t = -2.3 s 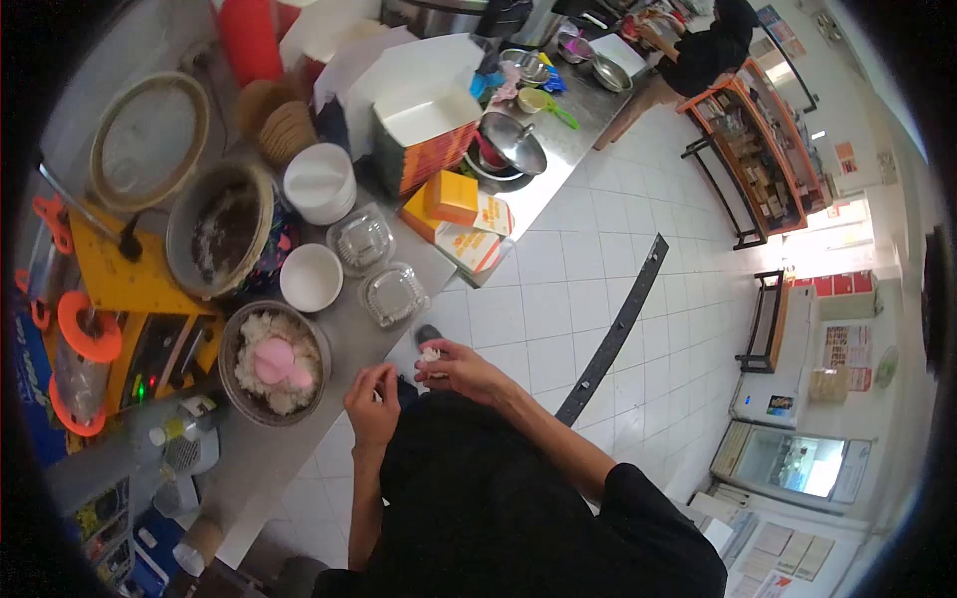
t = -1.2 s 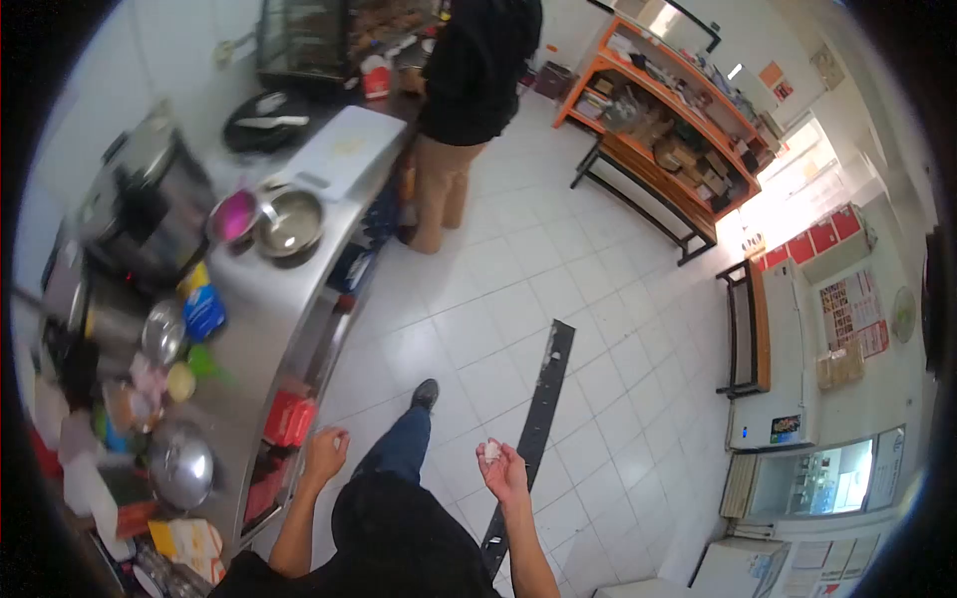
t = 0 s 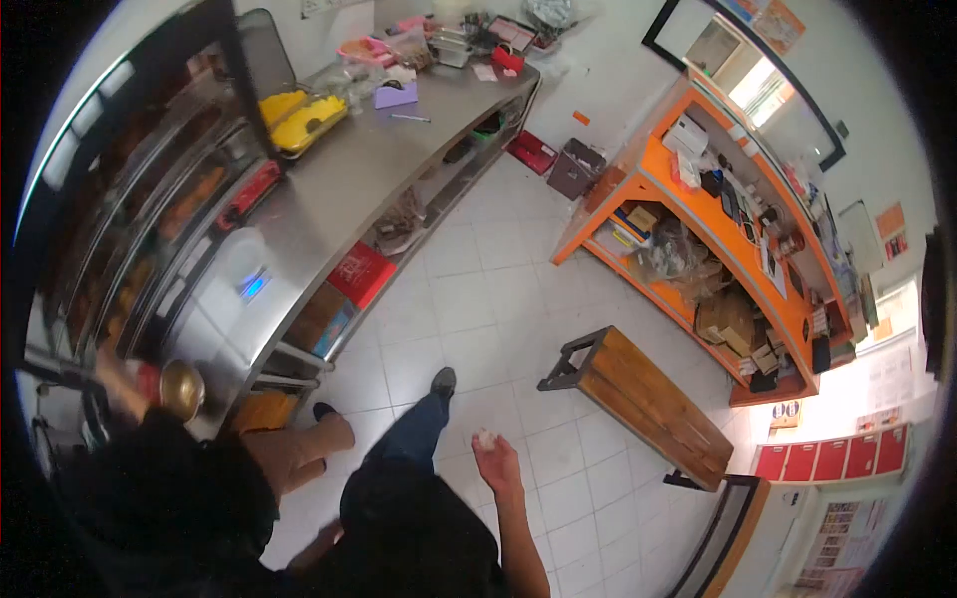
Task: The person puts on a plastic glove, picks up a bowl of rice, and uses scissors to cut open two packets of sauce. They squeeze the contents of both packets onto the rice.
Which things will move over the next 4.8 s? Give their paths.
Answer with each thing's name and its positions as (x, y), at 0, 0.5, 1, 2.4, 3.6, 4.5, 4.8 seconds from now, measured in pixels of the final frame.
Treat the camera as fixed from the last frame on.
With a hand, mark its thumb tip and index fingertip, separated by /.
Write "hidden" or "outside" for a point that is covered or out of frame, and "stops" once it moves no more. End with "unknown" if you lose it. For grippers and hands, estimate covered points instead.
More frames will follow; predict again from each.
small white clump of rice: (484, 440) (587, 182) hidden hidden hidden hidden hidden
bunch of orange sauce packets: hidden (364, 47) (364, 47) (353, 46) (468, 4) (473, 32) (461, 24)
left hand: (346, 475)/(346, 475) (419, 178)/(416, 182) (438, 127)/(434, 131) (355, 54)/(350, 53) (464, 10)/(470, 9) (475, 42)/(479, 38) (463, 33)/(467, 28)
right hand: (498, 431)/(484, 425) (592, 176)/(588, 179) (591, 131)/(591, 136) (543, 100)/(544, 104) (518, 85)/(516, 90) (489, 19)/(475, 26) (481, 5)/(458, 8)

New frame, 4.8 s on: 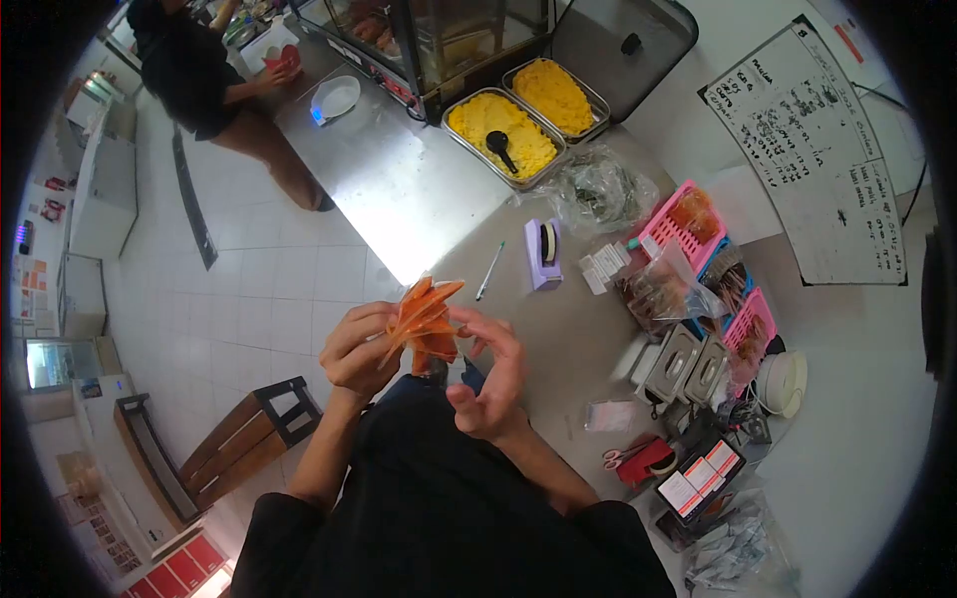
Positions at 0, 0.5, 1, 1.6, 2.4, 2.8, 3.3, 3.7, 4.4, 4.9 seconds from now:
bunch of orange sauce packets: (426, 318) (508, 301) (429, 347) (411, 361) (524, 367) (419, 373) (250, 380) (200, 279) (170, 246) (177, 92)
left hand: (409, 322)/(395, 325) (482, 312)/(480, 315) (415, 356)/(416, 352) (399, 369)/(397, 369) (500, 376)/(515, 370) (402, 377)/(407, 371) (245, 388)/(242, 385) (198, 286)/(196, 283) (167, 247)/(166, 245) (175, 93)/(174, 94)
right hand: (450, 378)/(469, 313) (557, 274)/(539, 260) (684, 208)/(685, 205) (685, 211)/(690, 217) (536, 373)/(533, 358) (540, 365)/(550, 355) (504, 406)/(516, 400) (412, 362)/(411, 350) (327, 146)/(328, 144) (254, 136)/(257, 129)

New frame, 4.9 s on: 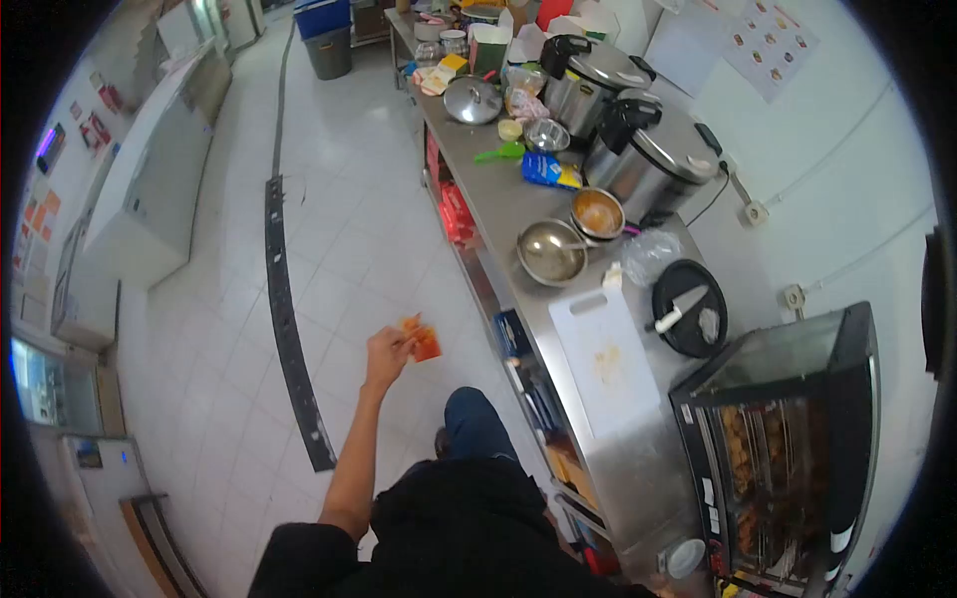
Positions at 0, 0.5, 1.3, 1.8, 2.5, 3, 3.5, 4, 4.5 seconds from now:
bunch of orange sauce packets: (420, 339) (461, 136) (471, 139) stops
pink patterned cloth: (526, 105) (526, 105) (468, 54) (477, 4) (497, 28) (509, 39) (492, 22) (488, 17) outside
grey rice cooker inner pot: hidden hidden (486, 14) (486, 14) (486, 14) (486, 14) (486, 14) (485, 11) outside
left hand: (413, 338)/(407, 337) (454, 129)/(450, 132) (450, 52)/(457, 57) (443, 7)/(447, 6) (401, 7)/(401, 8) (406, 5)/(407, 5) (464, 2)/(465, 4) (470, 3)/(468, 5) outside
right hand: (555, 506)/(556, 491) (493, 146)/(498, 144) (463, 63)/(465, 67) (474, 4)/(477, 8) (498, 22)/(507, 24) (507, 33)/(514, 39) (495, 18)/(498, 24) (494, 15)/(495, 21) outside

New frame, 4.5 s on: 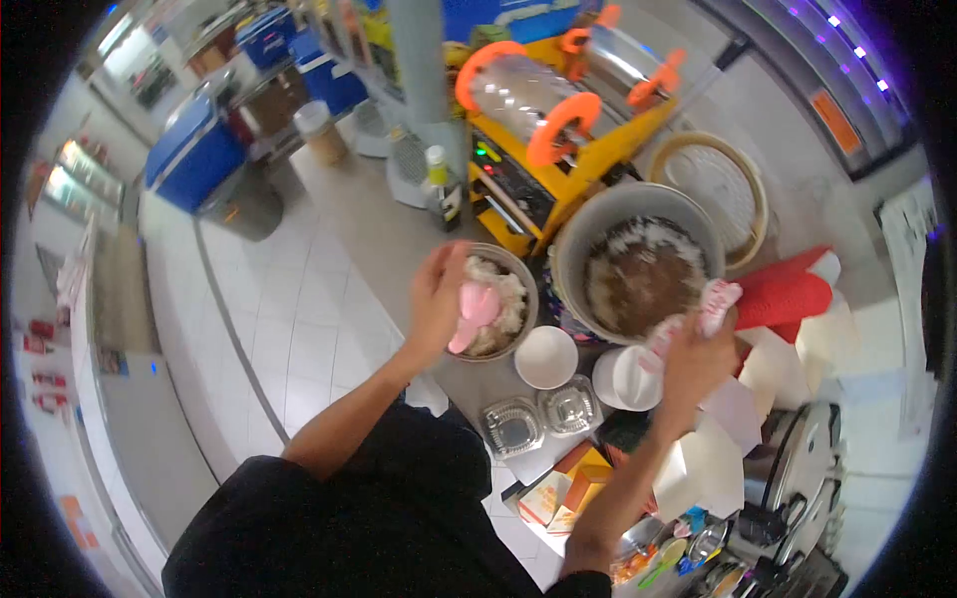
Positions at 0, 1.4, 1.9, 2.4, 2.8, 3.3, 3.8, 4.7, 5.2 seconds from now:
pink patterned cloth: (703, 314) (415, 288) (488, 466) (680, 544) (676, 531) stops
grey rice cooker inner pot: (640, 263) (378, 223) (378, 223) (378, 223) (378, 223) (378, 223) (378, 223) (378, 223) hidden
metal bowl of rice with pink scoop: (486, 302) (486, 302) (478, 302) (475, 304) (460, 321) (465, 322) (451, 339) outside outside
left hand: (456, 245)/(469, 244) (304, 326)/(306, 322) (432, 310)/(435, 304) (426, 313)/(427, 303) (415, 325)/(415, 316) (428, 285)/(421, 284) (424, 286)/(409, 289) outside (673, 593)/(668, 590)
right hand: (696, 306)/(711, 310) (399, 262)/(410, 274) (517, 463)/(508, 453) (674, 562)/(667, 554) (525, 431)/(521, 427) (524, 358)/(534, 364) (500, 384)/(504, 390) outside outside

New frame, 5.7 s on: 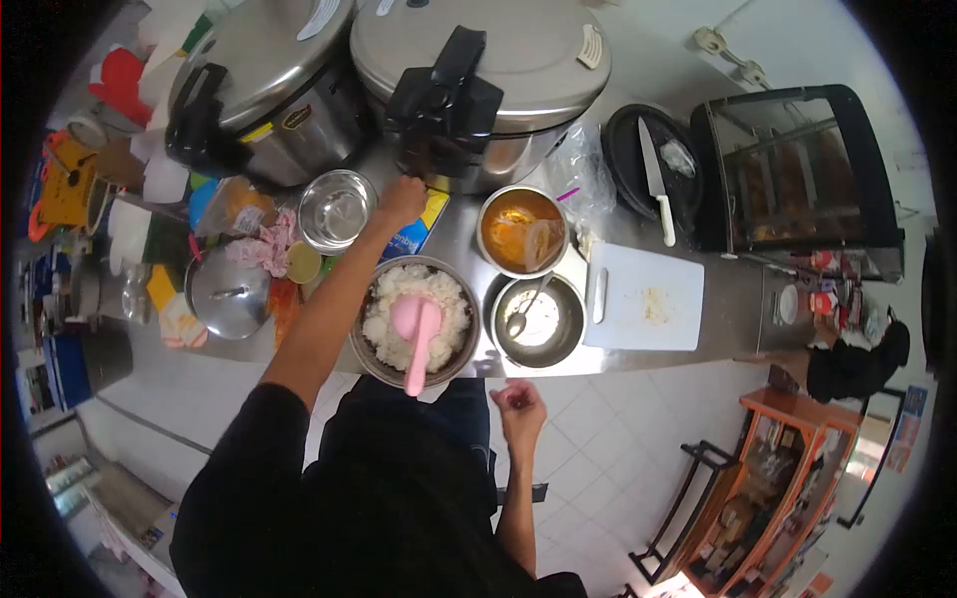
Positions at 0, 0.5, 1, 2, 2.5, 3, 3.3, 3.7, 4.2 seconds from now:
clear plastic glove: hidden hidden (444, 192) (429, 260) (389, 260) (364, 284) (313, 317) (316, 353) (331, 437)
left hand: (425, 187)/(420, 188) (414, 194)/(413, 187) (420, 225)/(421, 216) (404, 251)/(404, 200) (353, 262)/(335, 220) (313, 283)/(316, 273) (262, 317)/(267, 316) (258, 356)/(258, 352) (261, 428)/(261, 420)
right hand: (498, 390)/(506, 379) (550, 374)/(549, 370) (441, 214)/(439, 205) (480, 219)/(470, 230) (443, 264)/(441, 255) (491, 289)/(503, 241) (533, 308)/(558, 253) (608, 310)/(602, 297) (641, 340)/(648, 347)

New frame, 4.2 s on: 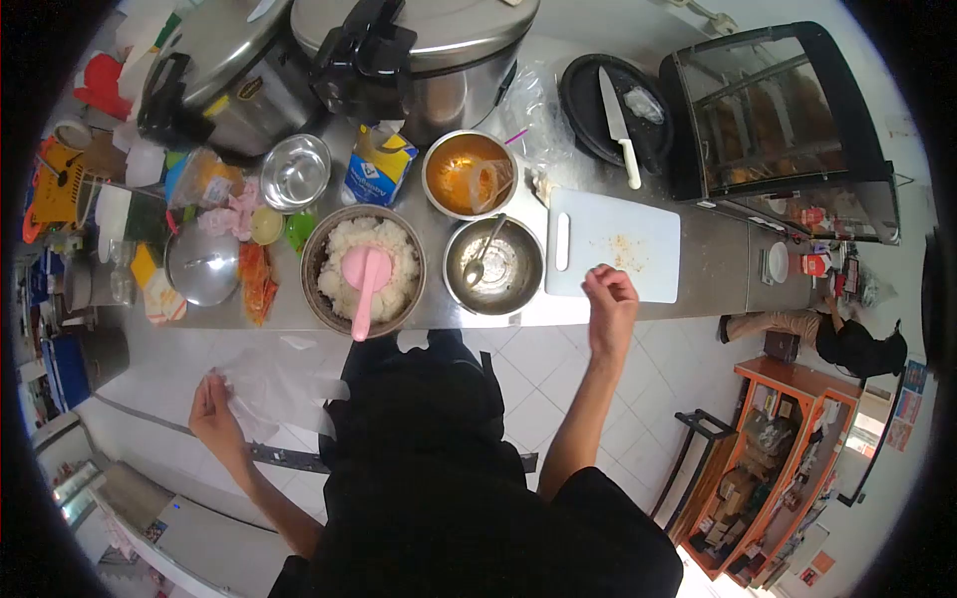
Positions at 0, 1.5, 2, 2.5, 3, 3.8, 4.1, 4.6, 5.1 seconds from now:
clear plastic glove: (280, 383) (227, 398) (260, 423) (269, 436) (269, 446) (311, 495) (313, 511) (320, 510) (340, 458)
left hand: (213, 373)/(215, 367) (214, 379)/(220, 377) (255, 414)/(255, 410) (267, 434)/(265, 427) (273, 463)/(271, 457) (340, 531)/(339, 527) (334, 546)/(333, 545) (343, 542)/(342, 541) (353, 508)/(355, 503)
right hand: (592, 273)/(600, 280) (313, 389)/(321, 379) (253, 409)/(257, 404) (263, 420)/(270, 421) (303, 457)/(298, 453) (324, 477)/(312, 465) (314, 510)/(307, 492) (338, 488)/(302, 466) (350, 437)/(327, 397)

